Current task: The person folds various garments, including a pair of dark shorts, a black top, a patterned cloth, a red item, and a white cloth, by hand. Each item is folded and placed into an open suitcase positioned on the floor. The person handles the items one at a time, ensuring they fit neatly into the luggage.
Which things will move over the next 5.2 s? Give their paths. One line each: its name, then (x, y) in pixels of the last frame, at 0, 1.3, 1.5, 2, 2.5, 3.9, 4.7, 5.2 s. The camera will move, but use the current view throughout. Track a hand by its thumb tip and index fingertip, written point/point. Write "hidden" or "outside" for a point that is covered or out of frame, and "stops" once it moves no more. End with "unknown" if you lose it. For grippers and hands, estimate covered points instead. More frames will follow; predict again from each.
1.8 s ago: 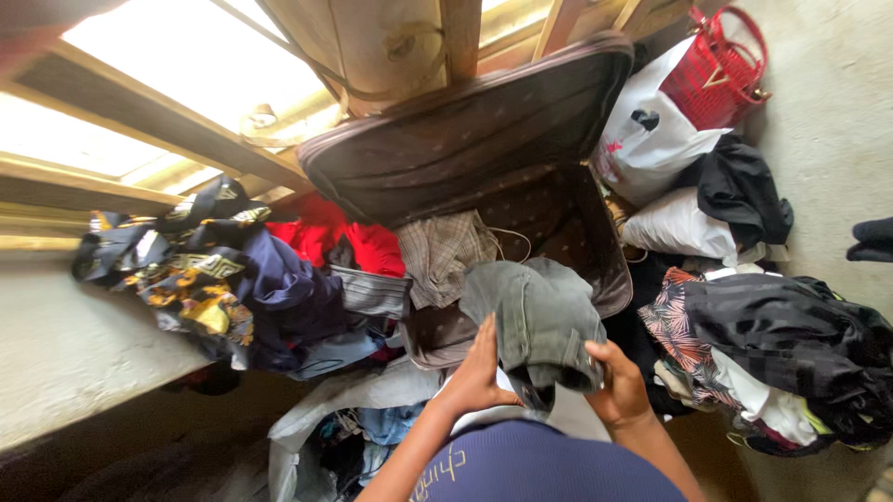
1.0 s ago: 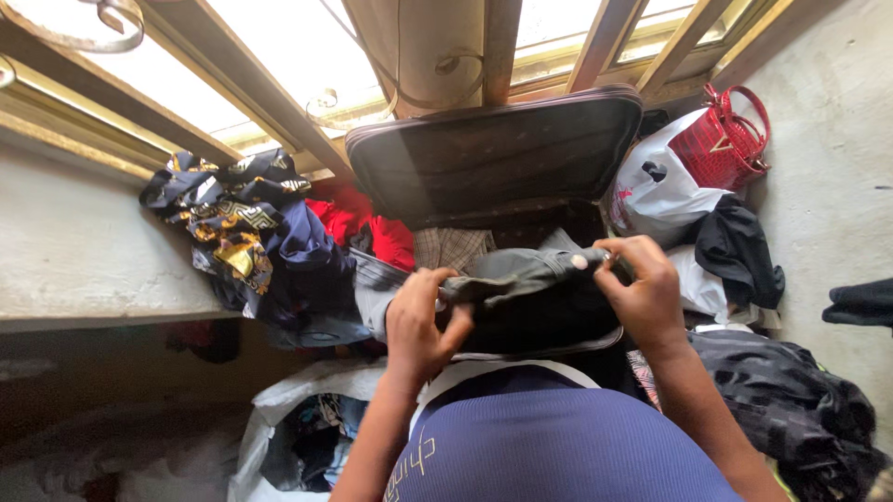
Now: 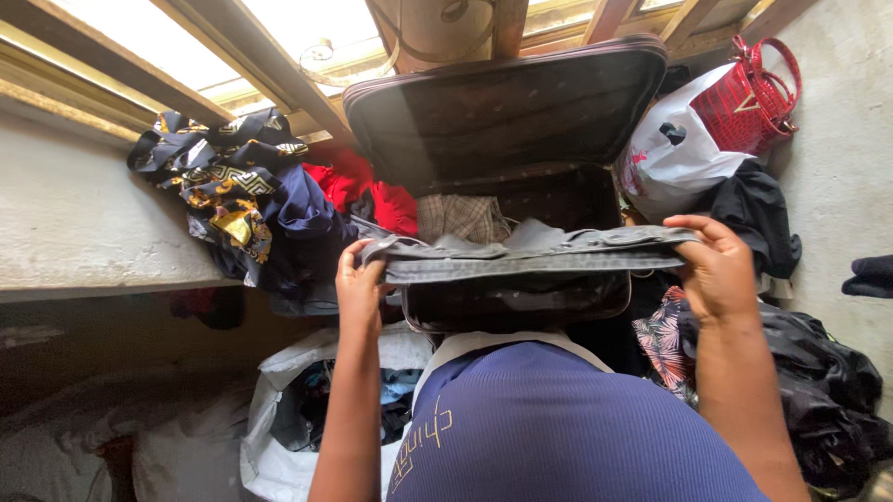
grey denim shorts: (527, 257) (532, 242) (540, 186) (540, 151) (522, 248) (508, 279) (516, 265) (498, 260)
left hand: (381, 261)/(369, 241) (392, 193)/(388, 206) (476, 173)/(472, 177) (515, 197)/(505, 153) (449, 232)/(443, 207) (445, 302)/(430, 294) (440, 223)/(430, 203) (483, 249)/(503, 243)
right hand: (673, 241)/(671, 217) (703, 173)/(709, 158) (626, 173)/(641, 154) (562, 236)/(543, 187) (596, 245)/(596, 211) (598, 324)/(595, 280) (550, 265)/(554, 254) (495, 271)/(492, 260)

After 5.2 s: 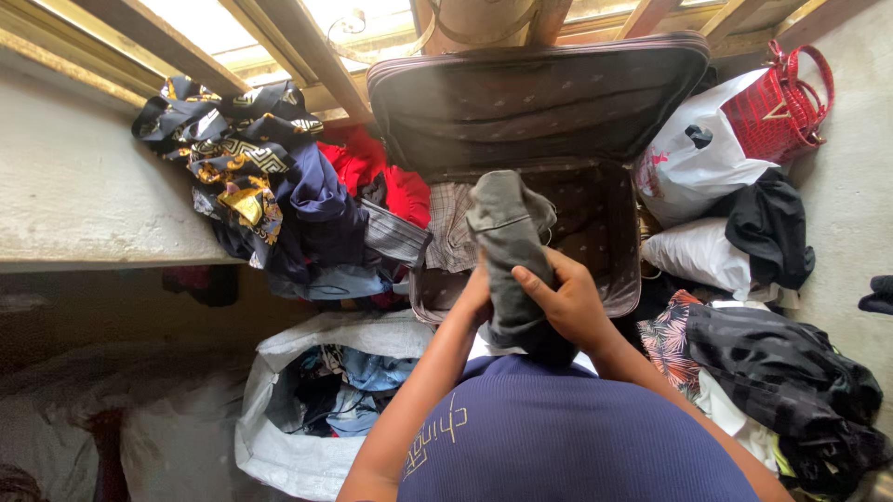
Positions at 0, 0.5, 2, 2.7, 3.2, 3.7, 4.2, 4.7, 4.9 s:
grey denim shorts: (513, 258) (535, 263) (612, 345) (514, 268) (475, 278) (470, 283) (460, 285) stops
left hand: (496, 244)/(515, 238) (495, 248)/(502, 234) (565, 311)/(578, 296) (470, 256)/(464, 252) (438, 263)/(420, 247) (439, 284)/(443, 258) (456, 294)/(452, 283) (517, 304)/(520, 297) (538, 290)/(546, 288)
right hand: (518, 273)/(513, 260) (576, 255)/(563, 255) (653, 331)/(637, 293) (553, 244)/(553, 227) (497, 261)/(511, 249) (483, 279)/(495, 257) (490, 288)/(489, 273) (551, 274)/(540, 267) (657, 277)/(629, 264)

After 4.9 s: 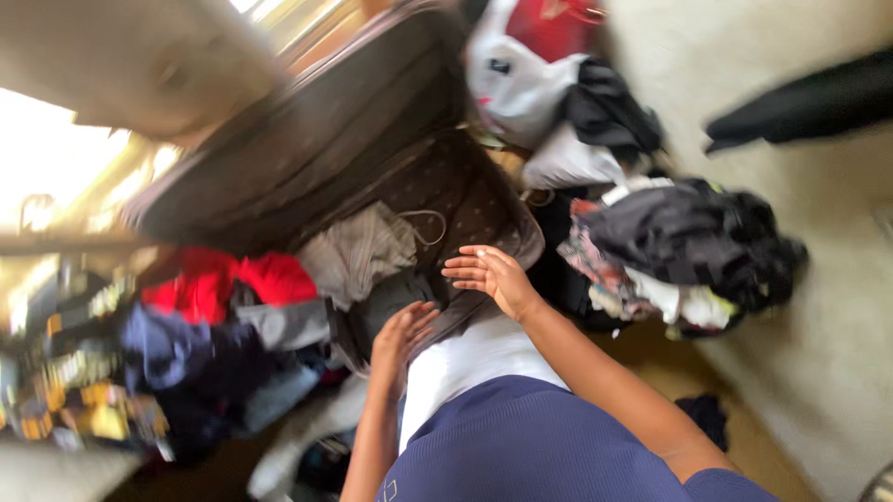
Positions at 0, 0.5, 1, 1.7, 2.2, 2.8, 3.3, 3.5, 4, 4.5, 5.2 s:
black satin garment: (677, 234) (677, 234) (677, 234) (677, 234) (571, 332) (468, 317) (415, 292) (426, 299) (481, 280) (435, 279) (480, 285)
left hand: (406, 316)/(419, 305) (548, 283)/(553, 276) (732, 325)/(734, 327) (725, 310)/(725, 307) (702, 360)/(710, 346) (505, 438)/(501, 384) (366, 461)/(351, 434) (374, 452)/(321, 407) (354, 422)/(353, 399) (411, 407)/(395, 378) (377, 424)/(386, 393)
right hand: (483, 250)/(463, 250) (700, 320)/(678, 303) (791, 341)/(774, 330) outside/(876, 266) outside (571, 331)/(537, 344) (458, 353)/(425, 324) (436, 421)/(389, 376) (539, 290)/(503, 279) (448, 350)/(432, 344) (489, 359)/(459, 344)

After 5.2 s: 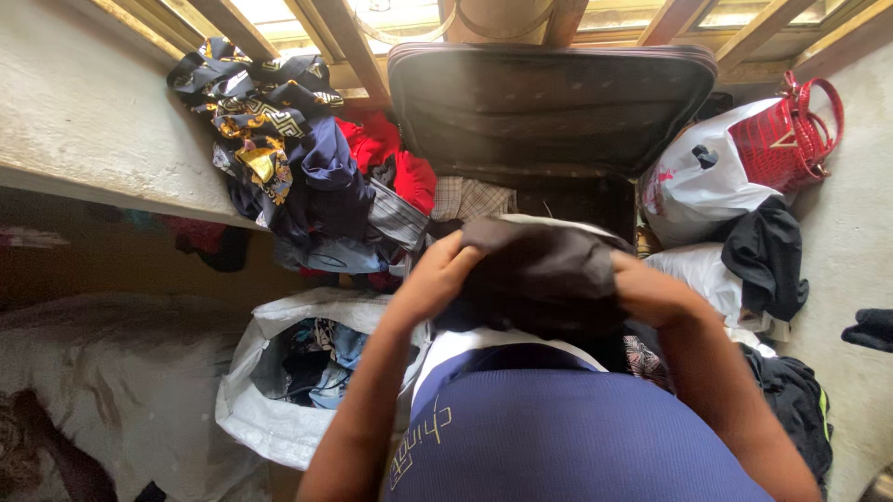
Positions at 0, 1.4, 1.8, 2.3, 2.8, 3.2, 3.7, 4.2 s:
black satin garment: (537, 276) (563, 274) (582, 249) (546, 249) (579, 245) (641, 235) (626, 299) (590, 202)
left hand: (488, 251)/(498, 243) (520, 224)/(534, 236) (482, 204)/(484, 221) (518, 226)/(513, 173) (479, 221)/(504, 166) (545, 289)/(569, 199) (563, 269)/(537, 267) (580, 192)/(576, 182)
right hand: (578, 282)/(555, 262) (634, 264)/(620, 247) (744, 248)/(778, 218) (595, 235)/(592, 213) (701, 232)/(704, 209) (753, 210)/(785, 202) (730, 322)/(747, 308) (609, 178)/(590, 173)

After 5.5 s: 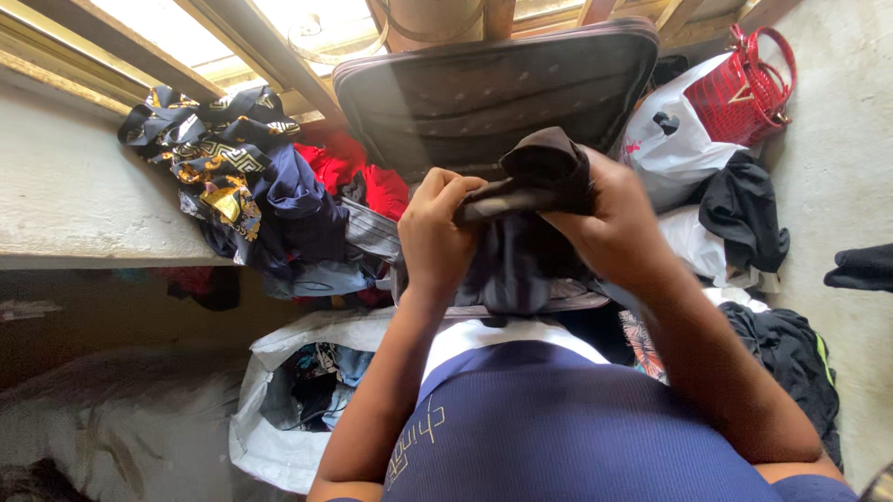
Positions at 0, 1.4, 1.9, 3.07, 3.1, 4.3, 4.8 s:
black satin garment: (523, 216) (521, 312) (527, 292) (484, 265) (488, 266) (490, 259) (447, 263)
left hand: (481, 208)/(481, 185) (417, 268)/(486, 277) (432, 263)/(454, 269) (486, 264)/(489, 264) (490, 265)/(492, 268) (458, 256)/(439, 243) (425, 246)/(411, 249)
right hand: (538, 208)/(533, 166) (555, 312)/(540, 305) (564, 279)/(551, 266) (555, 259)/(562, 233) (551, 260)/(555, 232) (516, 262)/(507, 247) (465, 273)/(460, 262)

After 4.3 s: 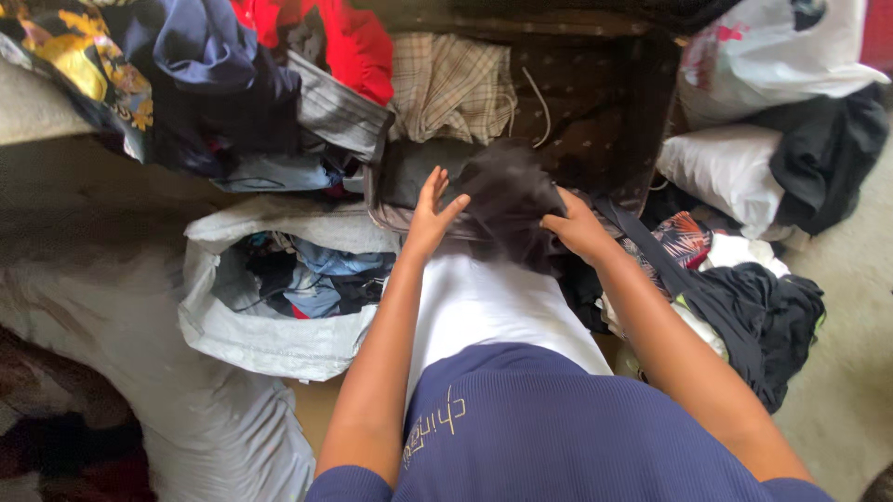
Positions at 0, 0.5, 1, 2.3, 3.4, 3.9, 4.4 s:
black satin garment: (505, 202) (443, 177) (428, 156) (454, 193) stops
black garment with neon-green trim: (754, 323) (754, 323) (754, 323) (754, 323) (754, 323) (767, 381) (770, 372)
left hand: (465, 199)/(438, 168) (419, 165)/(398, 159) (415, 182)/(402, 142) (505, 210)/(521, 201) (731, 451)/(727, 447) (726, 433)/(720, 424) (835, 475)/(850, 429)
right hand: (542, 222)/(533, 194) (466, 195)/(461, 177) (452, 173)/(461, 154) (649, 261)/(633, 239) (720, 442)/(774, 441) outside outside

